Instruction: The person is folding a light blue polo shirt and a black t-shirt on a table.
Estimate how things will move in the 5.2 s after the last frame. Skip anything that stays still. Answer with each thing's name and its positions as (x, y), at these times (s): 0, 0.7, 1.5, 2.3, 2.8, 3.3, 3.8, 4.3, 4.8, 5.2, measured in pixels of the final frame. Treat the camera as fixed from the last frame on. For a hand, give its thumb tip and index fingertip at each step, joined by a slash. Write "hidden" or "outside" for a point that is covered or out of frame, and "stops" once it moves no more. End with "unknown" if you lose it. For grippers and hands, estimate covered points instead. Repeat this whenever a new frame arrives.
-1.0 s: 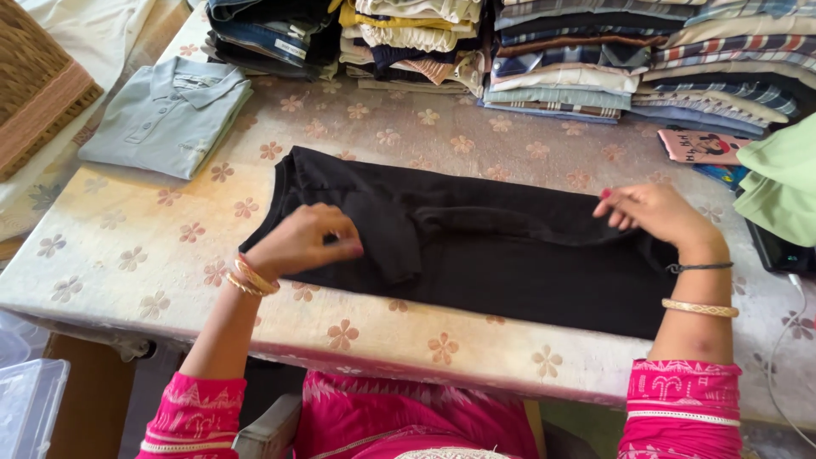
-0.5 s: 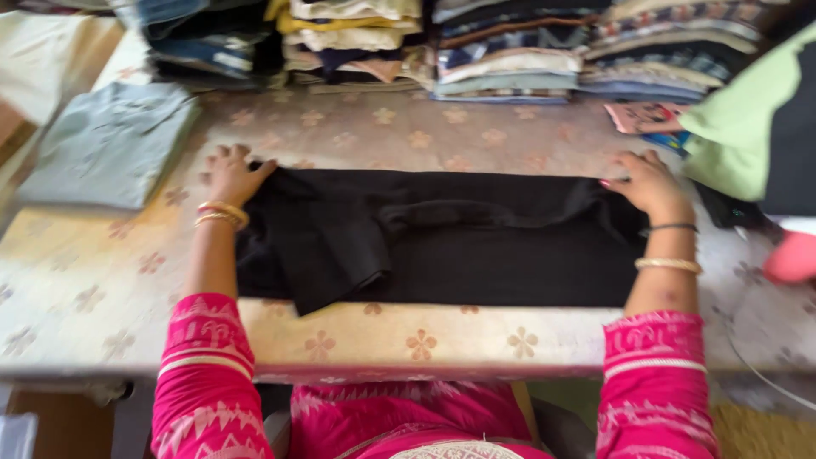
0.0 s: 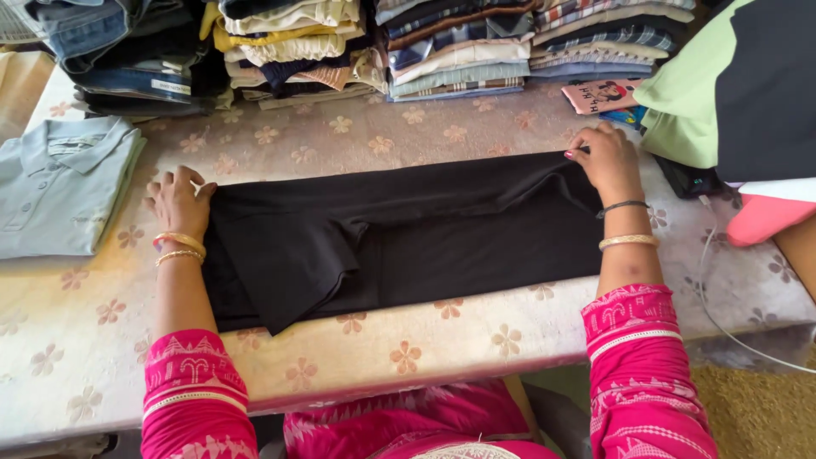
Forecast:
black t-shirt: (408, 240) (401, 241) (399, 238) (399, 230) (420, 223) (405, 237) (406, 235) (411, 229) stops
left hand: (213, 187)/(197, 180) (285, 204)/(243, 180) (324, 217)/(309, 177) (216, 209)/(223, 190) (225, 208)/(232, 191) (220, 189)/(225, 188) (227, 198)/(222, 190) (226, 196)/(222, 188) (233, 178)/(229, 170) (341, 207)/(301, 176)
right hand: (569, 152)/(579, 147) (590, 160)/(586, 156) (590, 147)/(597, 135) (512, 179)/(517, 166) (311, 333)/(286, 294) (348, 186)/(355, 189) (344, 220)/(345, 193) (352, 255)/(345, 224) (355, 196)/(360, 190) (350, 251)/(350, 195)

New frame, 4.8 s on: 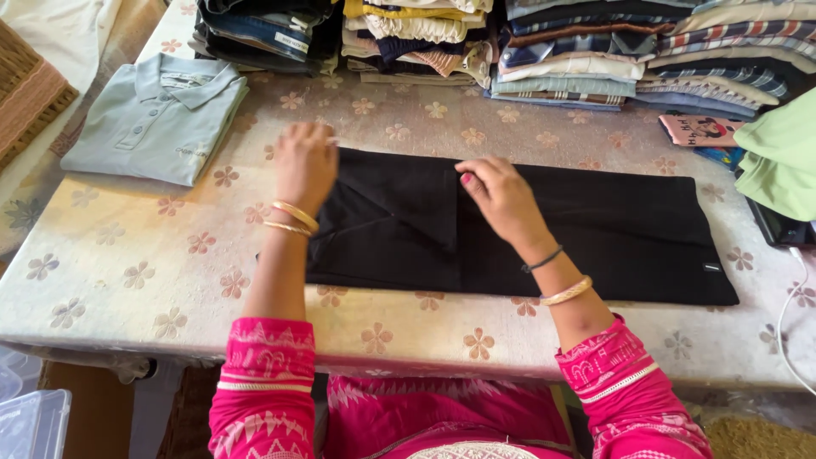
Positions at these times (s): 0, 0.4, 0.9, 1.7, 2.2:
left hand: (338, 145)/(334, 136) (428, 192)/(393, 155) (343, 146)/(318, 128) (406, 217)/(394, 211) (424, 206)/(425, 200)
right hand: (459, 182)/(460, 178) (434, 235)/(441, 182) (433, 237)/(440, 181) (455, 185)/(456, 177) (459, 180)/(459, 172)

